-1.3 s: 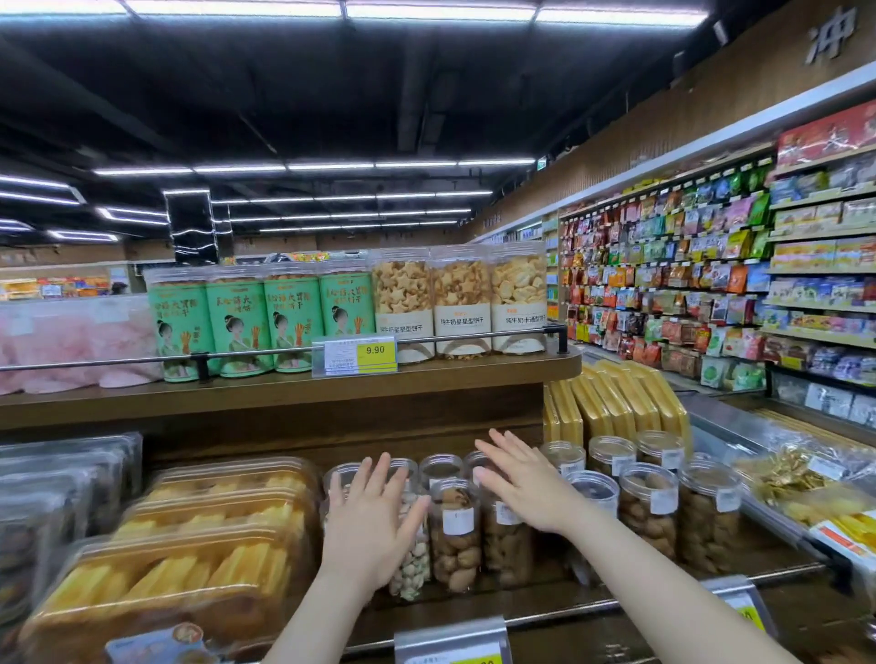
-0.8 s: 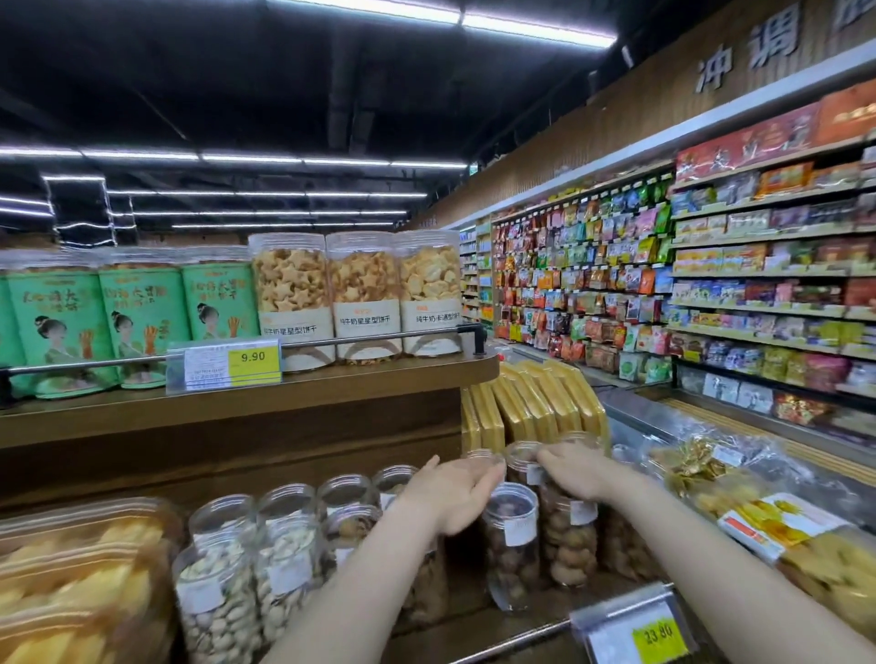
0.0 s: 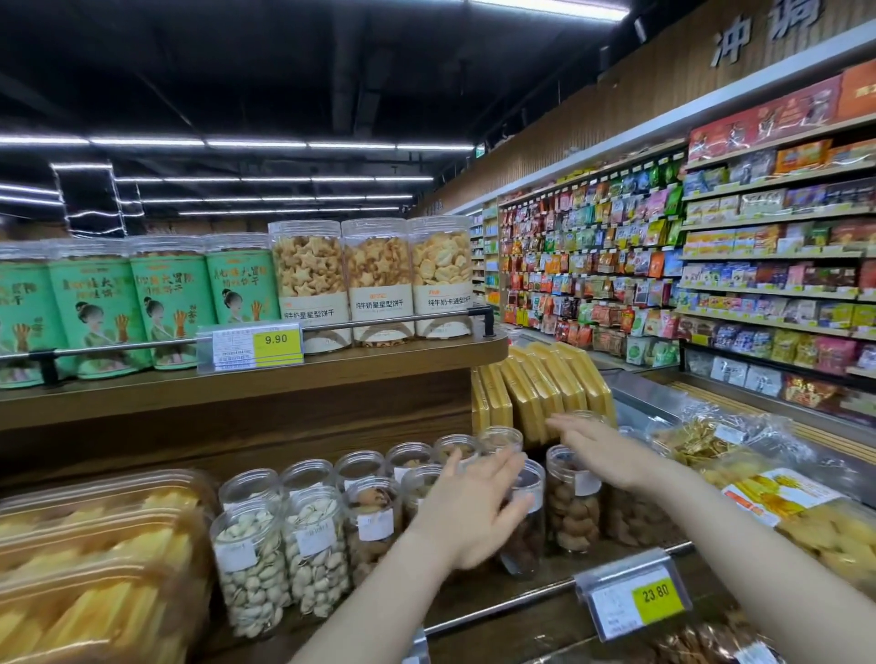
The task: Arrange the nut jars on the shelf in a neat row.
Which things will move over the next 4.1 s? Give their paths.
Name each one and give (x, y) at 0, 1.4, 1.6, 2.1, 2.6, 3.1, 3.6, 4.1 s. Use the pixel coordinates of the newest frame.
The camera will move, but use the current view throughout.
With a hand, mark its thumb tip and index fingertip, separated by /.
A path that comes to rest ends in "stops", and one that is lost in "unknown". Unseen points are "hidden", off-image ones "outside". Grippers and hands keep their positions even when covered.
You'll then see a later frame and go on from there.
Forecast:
clear jar of dark round nuts: (521, 523) (483, 526) stops
clear jar of pecans: (574, 501) (529, 495) stops
clear jar of brown nuts: (637, 513) (619, 496) (587, 497) (575, 500) (576, 502) (575, 488) stops
clear nut jar with white label: hidden (580, 452) (552, 444) (534, 435) stops
left hand: (526, 488)/(523, 445) (506, 459)/(493, 429) (505, 459)/(492, 430) (502, 459)/(491, 430) (428, 468)/(411, 441) (319, 481)/(279, 469) (329, 477)/(299, 452) (350, 482)/(322, 450)
right hand: (559, 426)/(540, 413) (592, 423)/(581, 411) (562, 428)/(550, 418) (548, 431)/(536, 422) (548, 438)/(538, 423) (425, 462)/(421, 437) (402, 472)/(414, 437) (377, 477)/(385, 445)

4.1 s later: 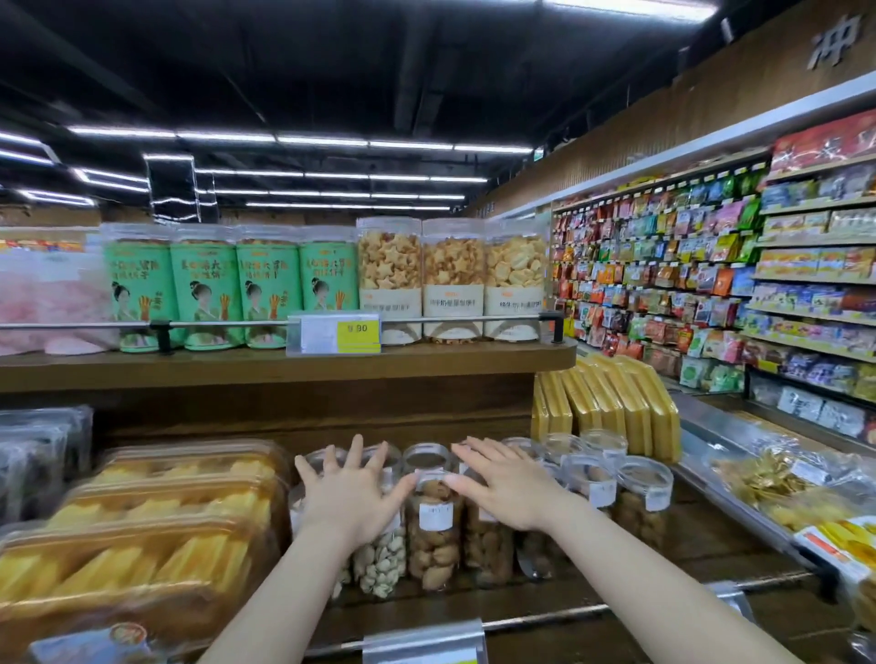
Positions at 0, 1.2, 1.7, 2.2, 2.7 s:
left hand: (417, 472)/(388, 439) (591, 444)/(574, 416) (601, 452)/(574, 419) (599, 463)/(567, 427) (596, 462)/(567, 429)
right hand: (445, 470)/(449, 440) (631, 424)/(614, 407) (625, 438)/(618, 428) (599, 433)/(590, 421) (602, 437)/(598, 448)

